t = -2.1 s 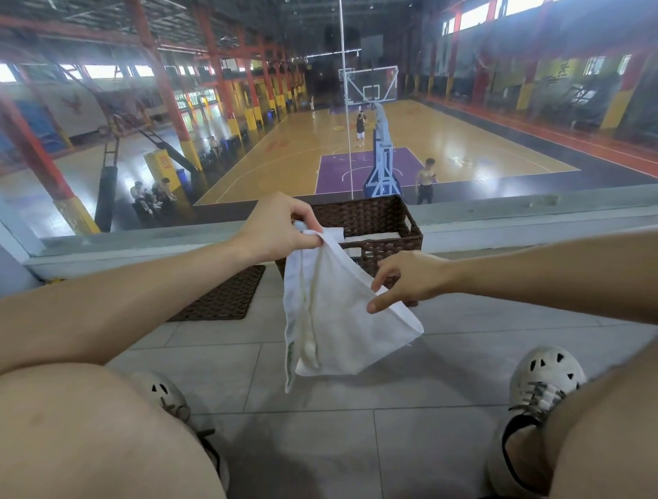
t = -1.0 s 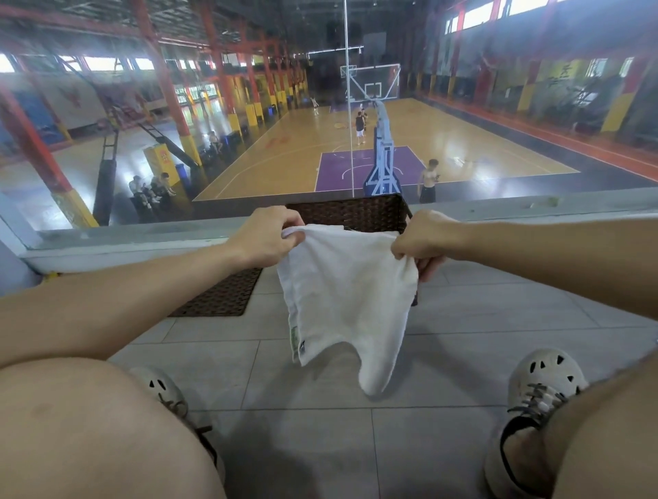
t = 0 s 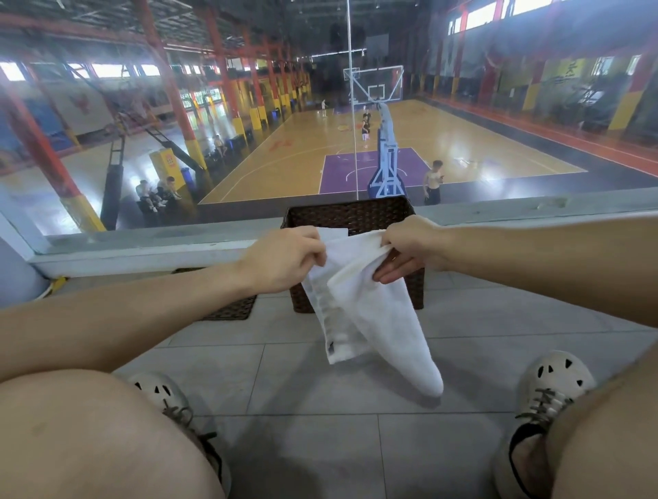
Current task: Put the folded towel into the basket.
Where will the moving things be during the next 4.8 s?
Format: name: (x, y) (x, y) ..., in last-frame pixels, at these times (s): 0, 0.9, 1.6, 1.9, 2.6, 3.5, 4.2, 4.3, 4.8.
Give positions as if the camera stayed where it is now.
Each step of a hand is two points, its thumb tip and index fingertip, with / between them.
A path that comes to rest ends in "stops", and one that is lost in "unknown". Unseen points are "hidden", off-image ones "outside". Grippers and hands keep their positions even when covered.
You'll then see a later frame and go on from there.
white towel with green lettering: (370, 303) (345, 323) (335, 293) (328, 312) (333, 388) (330, 387) (333, 382) stops
left hand: (310, 254)/(318, 267) (345, 264)/(333, 251) (313, 334)/(320, 309) (280, 315)/(276, 327) (282, 378)/(280, 371) (267, 379)/(256, 373) (323, 396)/(320, 369) (341, 409)/(338, 378) (318, 401)/(320, 386)
right hand: (392, 246)/(382, 260) (339, 305)/(346, 248) (322, 224)/(335, 230) (371, 254)/(373, 265) (376, 351)/(373, 332) (364, 346)/(378, 334) (380, 370)/(403, 379) (380, 374)/(406, 382) (380, 365)/(390, 370)

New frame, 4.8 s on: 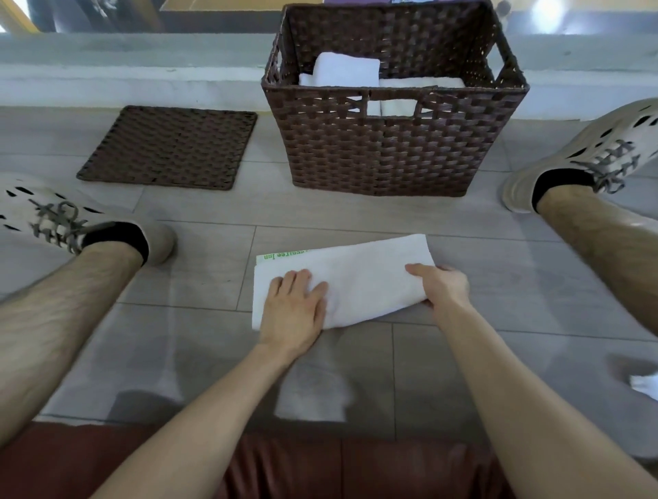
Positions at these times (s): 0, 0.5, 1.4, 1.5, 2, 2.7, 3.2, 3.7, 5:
white towel with green lettering: (344, 281) (280, 289) (331, 252) (341, 257) (343, 225) (381, 125) outside (415, 81) (430, 78)
left hand: (323, 301)/(325, 283) (258, 272)/(255, 277) (328, 272)/(315, 195) (334, 272)/(340, 207) (345, 270)/(346, 262) (329, 92)/(326, 96) outside (395, 101)/(390, 62) (605, 130)/(609, 103)
right hand: (404, 272)/(416, 277) (292, 293)/(307, 288) (356, 253)/(351, 236) (364, 245)/(354, 232) (353, 219)/(365, 219) outside/(439, 64) outside (447, 79)/(444, 82) outside

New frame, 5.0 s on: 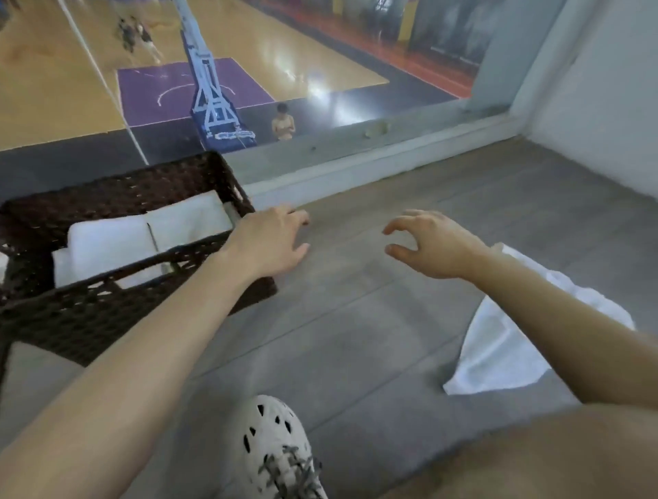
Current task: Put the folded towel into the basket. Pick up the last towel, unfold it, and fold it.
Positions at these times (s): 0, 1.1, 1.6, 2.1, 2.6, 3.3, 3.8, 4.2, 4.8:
white towel with small label: (519, 334) (517, 310) (297, 308) hidden hidden outside outside outside outside
left hand: (312, 242)/(309, 218) (398, 304)/(392, 265) (226, 117)/(241, 146) outside outside (93, 327)/(85, 276) (26, 283)/(56, 281) outside outside
right hand: (383, 248)/(384, 233) (417, 277)/(399, 270) (288, 127)/(275, 108) (94, 165)/outside outside/(94, 329) (28, 191)/(51, 205) (16, 317)/(78, 269) (171, 266)/(132, 233) (140, 368)/(173, 337)

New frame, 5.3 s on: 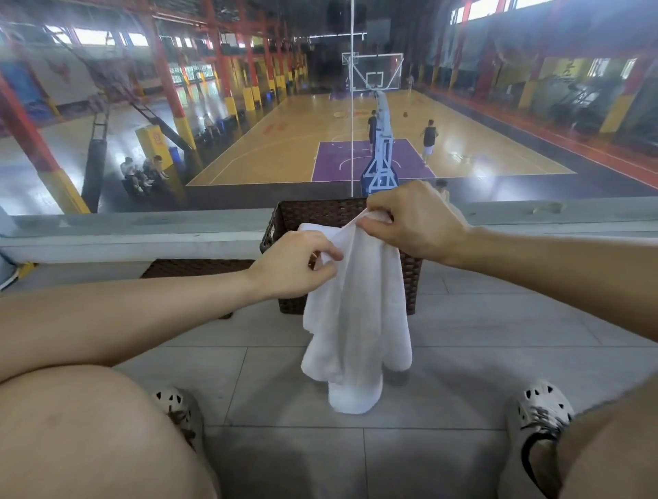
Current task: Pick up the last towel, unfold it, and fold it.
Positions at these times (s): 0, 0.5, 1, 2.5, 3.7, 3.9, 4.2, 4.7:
white towel with small label: (357, 309) (361, 308) (315, 310) (352, 314) (297, 323) (300, 317) (320, 329) (350, 288)
left hand: (333, 264)/(338, 264) (323, 278)/(303, 280) (321, 252)/(310, 260) (281, 233)/(263, 253) (312, 238)/(293, 232) (329, 239)/(323, 222) (315, 234)/(309, 228) (262, 227)/(253, 229)
right hand: (362, 217)/(387, 227) (385, 234)/(411, 237) (418, 302)/(435, 296) (389, 252)/(392, 237) (400, 320)/(408, 289) (345, 322)/(363, 289) (365, 318)/(375, 321) (409, 222)/(420, 231)

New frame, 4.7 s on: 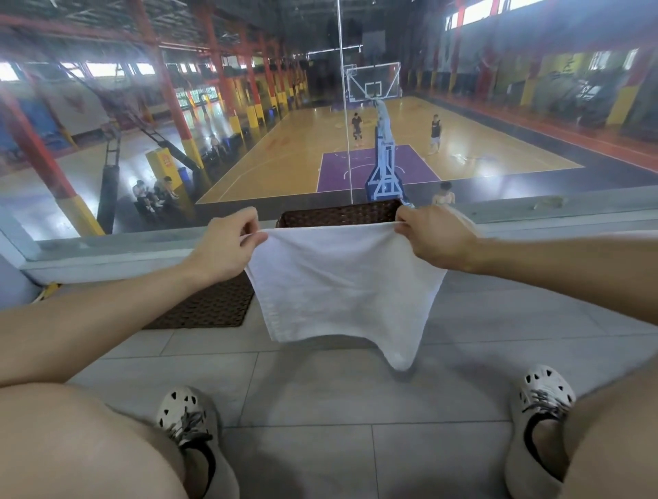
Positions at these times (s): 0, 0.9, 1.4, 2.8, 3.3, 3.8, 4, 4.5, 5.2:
white towel with small label: (347, 286) (336, 314) (331, 311) (343, 304) (328, 305) (333, 302) (337, 303) (349, 397) (346, 386)
left hand: (263, 234)/(255, 236) (262, 259)/(270, 266) (252, 233)/(281, 233) (316, 251)/(315, 241) (320, 246)/(310, 236) (312, 324)/(318, 292) (300, 350)/(298, 341) (273, 401)/(273, 373) (346, 405)/(346, 381)
right hand: (399, 222)/(410, 229) (397, 253)/(401, 245) (378, 300)/(368, 298) (340, 233)/(353, 237) (333, 261)/(355, 224) (313, 241)/(328, 239) (343, 241)/(356, 244) (403, 362)/(411, 368) (393, 369)/(401, 370)

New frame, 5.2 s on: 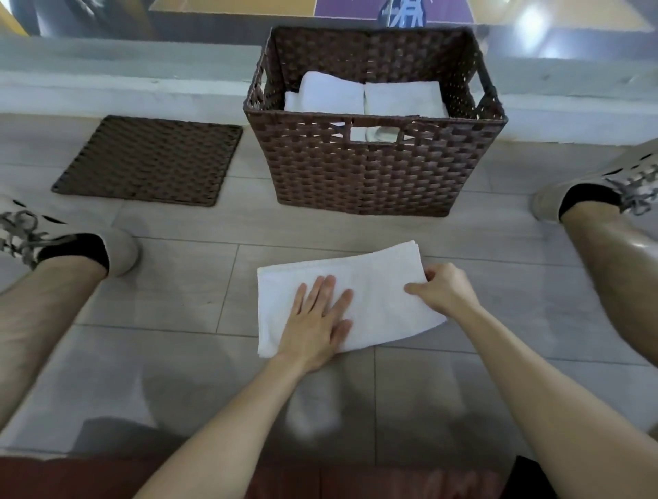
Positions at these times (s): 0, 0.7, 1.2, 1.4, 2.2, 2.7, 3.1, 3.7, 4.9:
white towel with small label: (347, 299) (299, 307) (313, 299) (330, 282) (344, 262) (375, 93) outside (365, 82) (330, 102)
left hand: (345, 319)/(346, 291) (268, 307)/(264, 306) (287, 293)/(304, 224) (300, 279)/(300, 262) (340, 291)/(295, 254) outside outside (341, 25)/(328, 42) (321, 71)/(306, 32)
right hand: (409, 290)/(420, 293) (311, 320)/(338, 328) (333, 301)/(336, 287) (357, 279)/(365, 260) (344, 222)/(353, 190) outside outside (390, 78)/(390, 80) (355, 103)/(357, 103)

